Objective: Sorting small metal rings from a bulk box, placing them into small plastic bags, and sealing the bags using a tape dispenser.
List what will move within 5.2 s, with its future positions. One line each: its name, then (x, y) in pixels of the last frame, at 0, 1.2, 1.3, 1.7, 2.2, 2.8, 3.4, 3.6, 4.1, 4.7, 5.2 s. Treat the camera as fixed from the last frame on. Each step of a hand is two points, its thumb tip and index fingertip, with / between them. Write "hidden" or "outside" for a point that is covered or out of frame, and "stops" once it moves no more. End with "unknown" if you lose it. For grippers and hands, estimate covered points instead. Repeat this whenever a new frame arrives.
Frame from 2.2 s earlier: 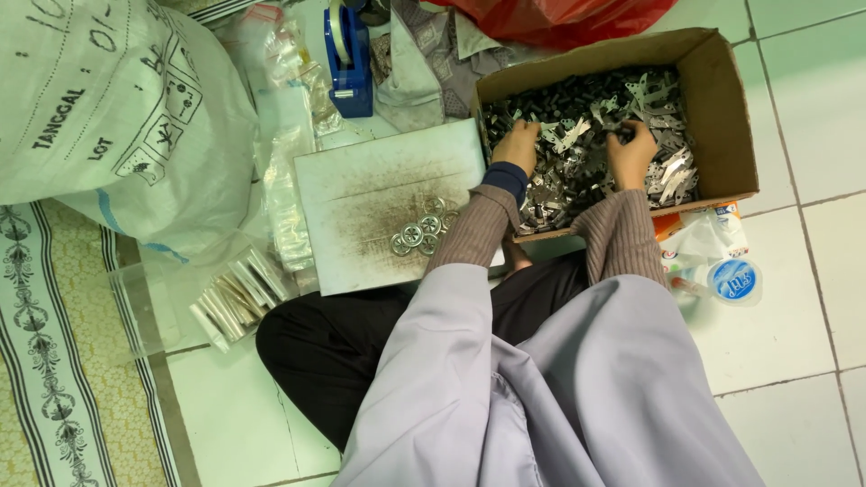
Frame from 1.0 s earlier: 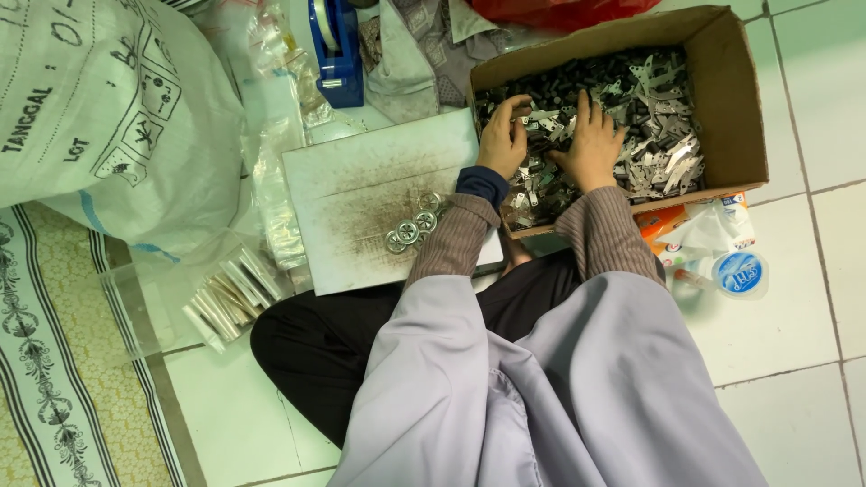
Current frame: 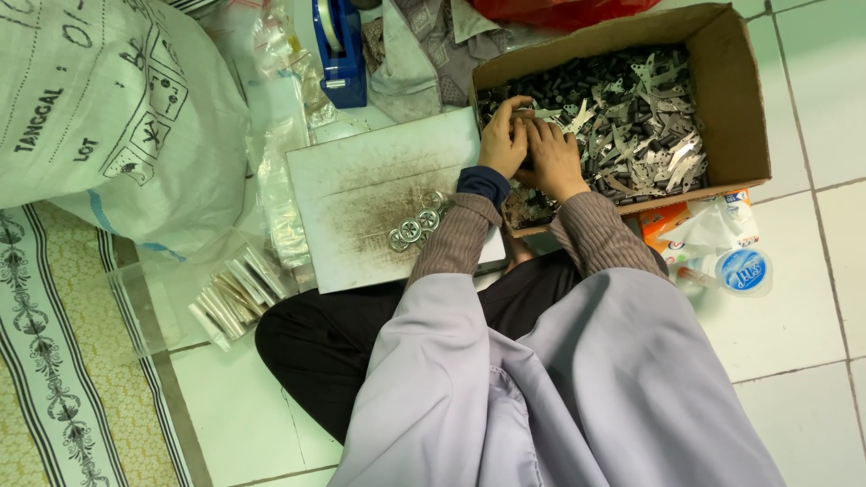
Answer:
left hand: (517, 121)/(531, 100) (511, 118)/(524, 99) (517, 122)/(529, 102) (521, 188)/(540, 142) (528, 148)/(532, 120) (526, 149)/(528, 122) (525, 146)/(531, 118) (522, 173)/(528, 118) (527, 145)/(532, 117) (521, 162)/(534, 108) (526, 160)/(536, 120)
right hand: (518, 172)/(525, 117) (530, 152)/(550, 105) (520, 176)/(544, 114) (591, 189)/(602, 115) (574, 184)/(610, 119) (555, 180)/(577, 110) (565, 156)/(588, 93) (582, 130)/(644, 82) (580, 145)/(647, 112) (536, 196)/(556, 133) (539, 183)/(530, 163)

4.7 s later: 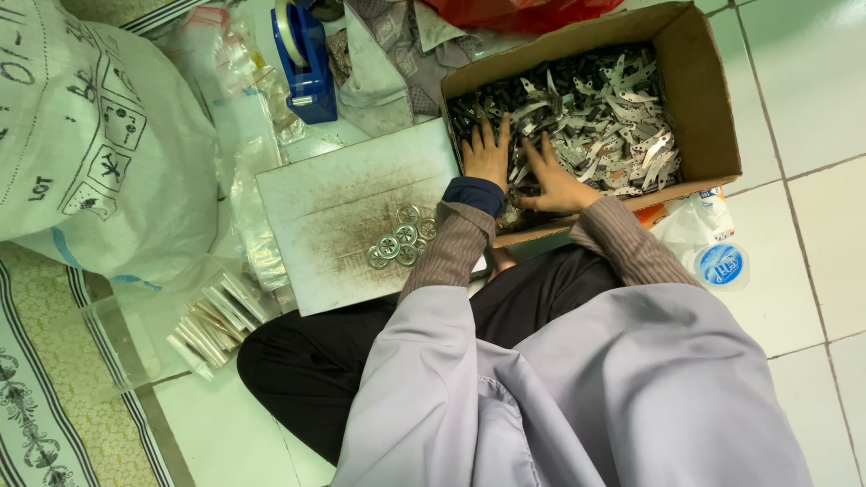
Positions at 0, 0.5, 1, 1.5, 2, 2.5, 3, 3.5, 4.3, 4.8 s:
bunch of flat metal pieces: hidden hidden hidden hidden hidden hidden (554, 136) (572, 126) hidden hidden
left hand: (494, 165)/(504, 113) (500, 164)/(507, 123) (498, 159)/(500, 149) (497, 177)/(508, 142) (498, 180)/(511, 135) (511, 189)/(507, 133) (535, 147)/(531, 135) (524, 126)/(527, 121) (558, 159)/(545, 110) (515, 158)/(517, 130)
right hand: (510, 202)/(526, 137) (513, 188)/(502, 168) (563, 149)/(597, 142) (546, 168)/(583, 138) (556, 156)/(570, 158) (538, 167)/(543, 151) (559, 145)/(556, 128) (583, 133)/(580, 119) (602, 140)/(638, 116) (601, 128)/(648, 95)

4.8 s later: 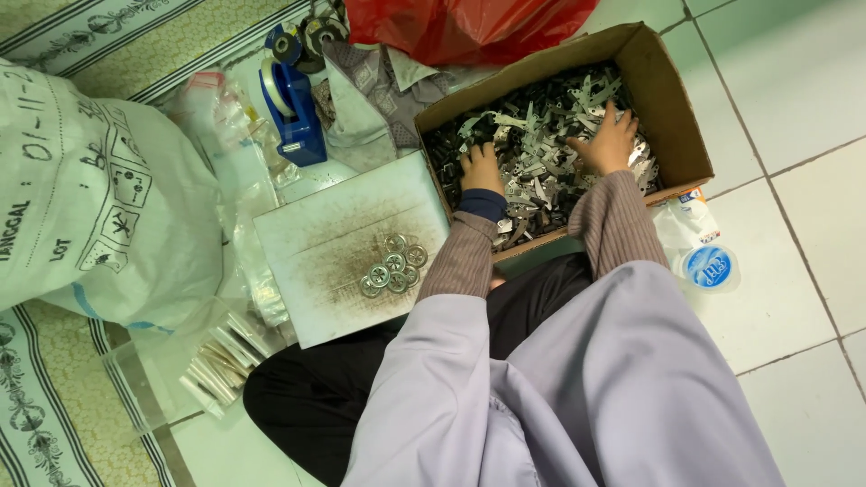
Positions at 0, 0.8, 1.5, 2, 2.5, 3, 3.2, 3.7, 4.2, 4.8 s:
left hand: (490, 177)/(488, 150) (472, 158)/(459, 136) (487, 151)/(471, 133) (510, 161)/(488, 132) (507, 156)/(489, 132) (492, 166)/(488, 139) (488, 161)/(483, 139) (501, 157)/(488, 138) (501, 156)/(490, 137) (517, 183)/(503, 175)
right hand: (568, 141)/(610, 105) (529, 178)/(540, 139) (566, 146)/(572, 140) (598, 117)/(597, 117) (541, 158)/(540, 157) (531, 196)/(526, 189) (575, 144)/(574, 138) (567, 113)/(561, 112) (577, 139)/(583, 118) (541, 173)/(547, 162)

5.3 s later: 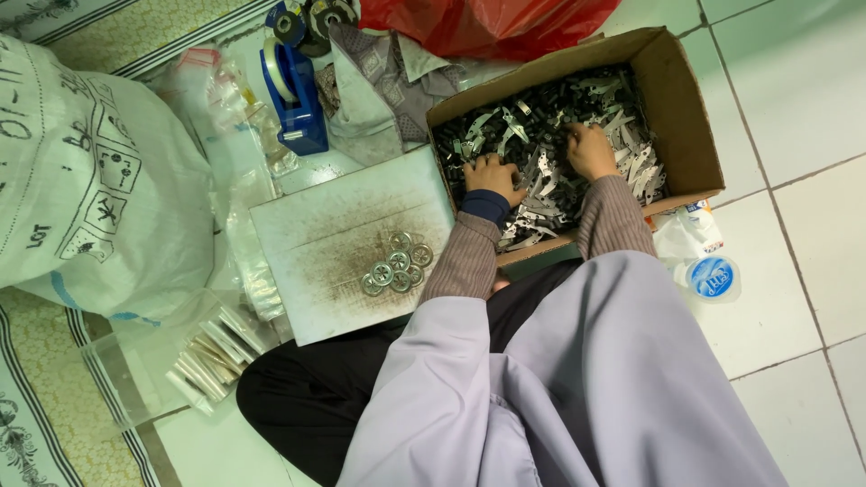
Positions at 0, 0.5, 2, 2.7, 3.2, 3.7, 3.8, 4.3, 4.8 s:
left hand: (523, 185)/(512, 181) (521, 185)/(511, 175) (561, 181)/(528, 141) (541, 184)/(523, 138) (535, 181)/(533, 163) (545, 191)/(517, 143) (549, 204)/(520, 147) (536, 196)/(522, 146) (536, 185)/(524, 135)
right hand: (569, 138)/(566, 127) (557, 136)/(561, 113) (572, 114)/(614, 74) (602, 116)/(627, 98) (569, 121)/(589, 93) (584, 144)/(605, 117) (608, 141)/(652, 129) (563, 165)/(582, 139) (610, 165)/(666, 170)

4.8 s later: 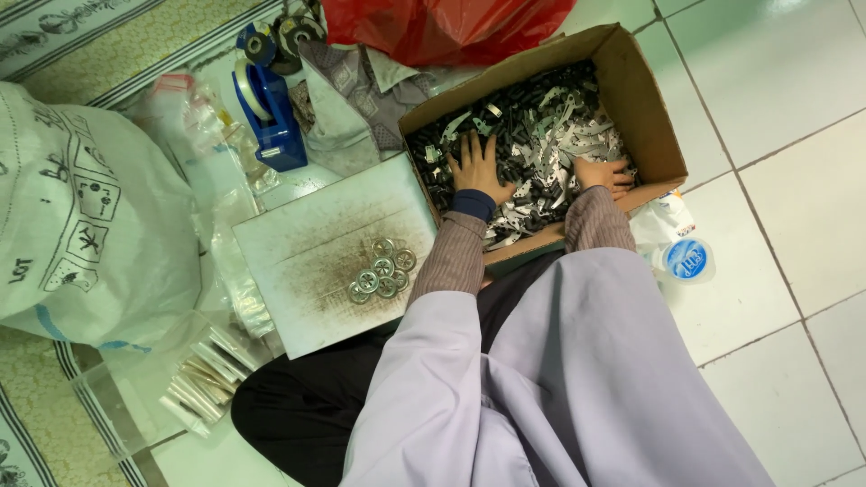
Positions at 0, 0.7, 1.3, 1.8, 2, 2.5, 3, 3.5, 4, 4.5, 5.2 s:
round metal ring: hidden (594, 187) (597, 184) (556, 175) (553, 162) (476, 206) (395, 265) hidden hidden hidden hidden
left hand: (505, 182)/(490, 134) (519, 206)/(501, 142) (519, 206)/(502, 139) (539, 170)/(539, 133) (545, 160)/(545, 161) (469, 208)/(469, 193) (399, 267)/(404, 254) (399, 257)/(371, 234) (392, 259)/(356, 232) (402, 256)/(381, 221) (275, 235)/(246, 222)
right hand: (575, 158)/(627, 161) (531, 169)/(534, 141) (596, 191)/(605, 181) (565, 167)/(563, 162) (563, 157)/(563, 151) (480, 205)/(486, 189) (411, 261)/(405, 267) (398, 276)/(392, 231) (398, 253)/(407, 206) (400, 258)/(390, 219) (390, 272)/(385, 216)

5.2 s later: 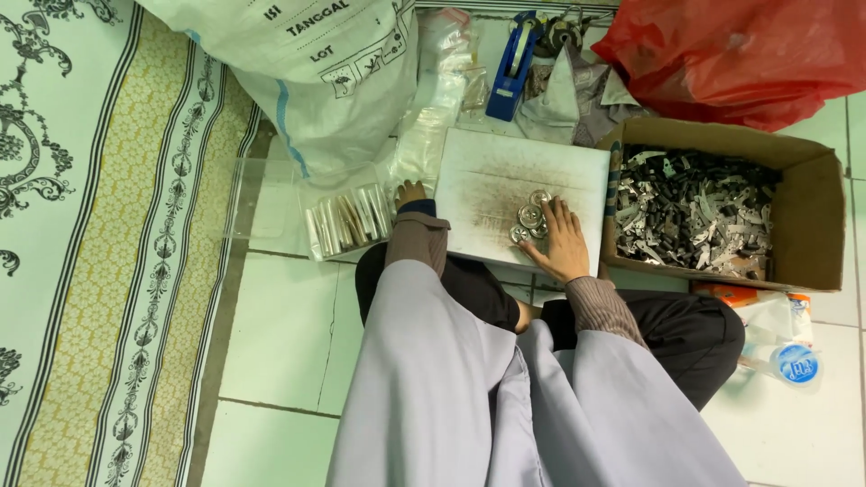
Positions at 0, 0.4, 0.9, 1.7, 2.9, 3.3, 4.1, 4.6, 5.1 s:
round metal ring: hidden hidden hidden (526, 208) (526, 219) (558, 201) (538, 204) (587, 199) (576, 199)
small clear plastic bag: hidden (421, 139) (535, 200) (530, 216) (481, 187) (494, 195) (493, 195) (480, 180) (492, 200)
left hand: (423, 179)/(411, 156) (435, 152)/(434, 151) (541, 253)/(535, 238) (513, 231)/(518, 231) (497, 209)/(491, 206) (515, 224)/(510, 221) (531, 213)/(527, 210) (483, 171)/(477, 168) (504, 182)/(500, 180)
right hand: (518, 244)/(543, 200) (519, 240)/(541, 200) (537, 238)/(535, 254) (547, 227)/(569, 205) (525, 231)/(524, 215) (562, 201)/(566, 191) (544, 210)/(548, 199) (591, 199)/(601, 186) (582, 197)/(596, 185)

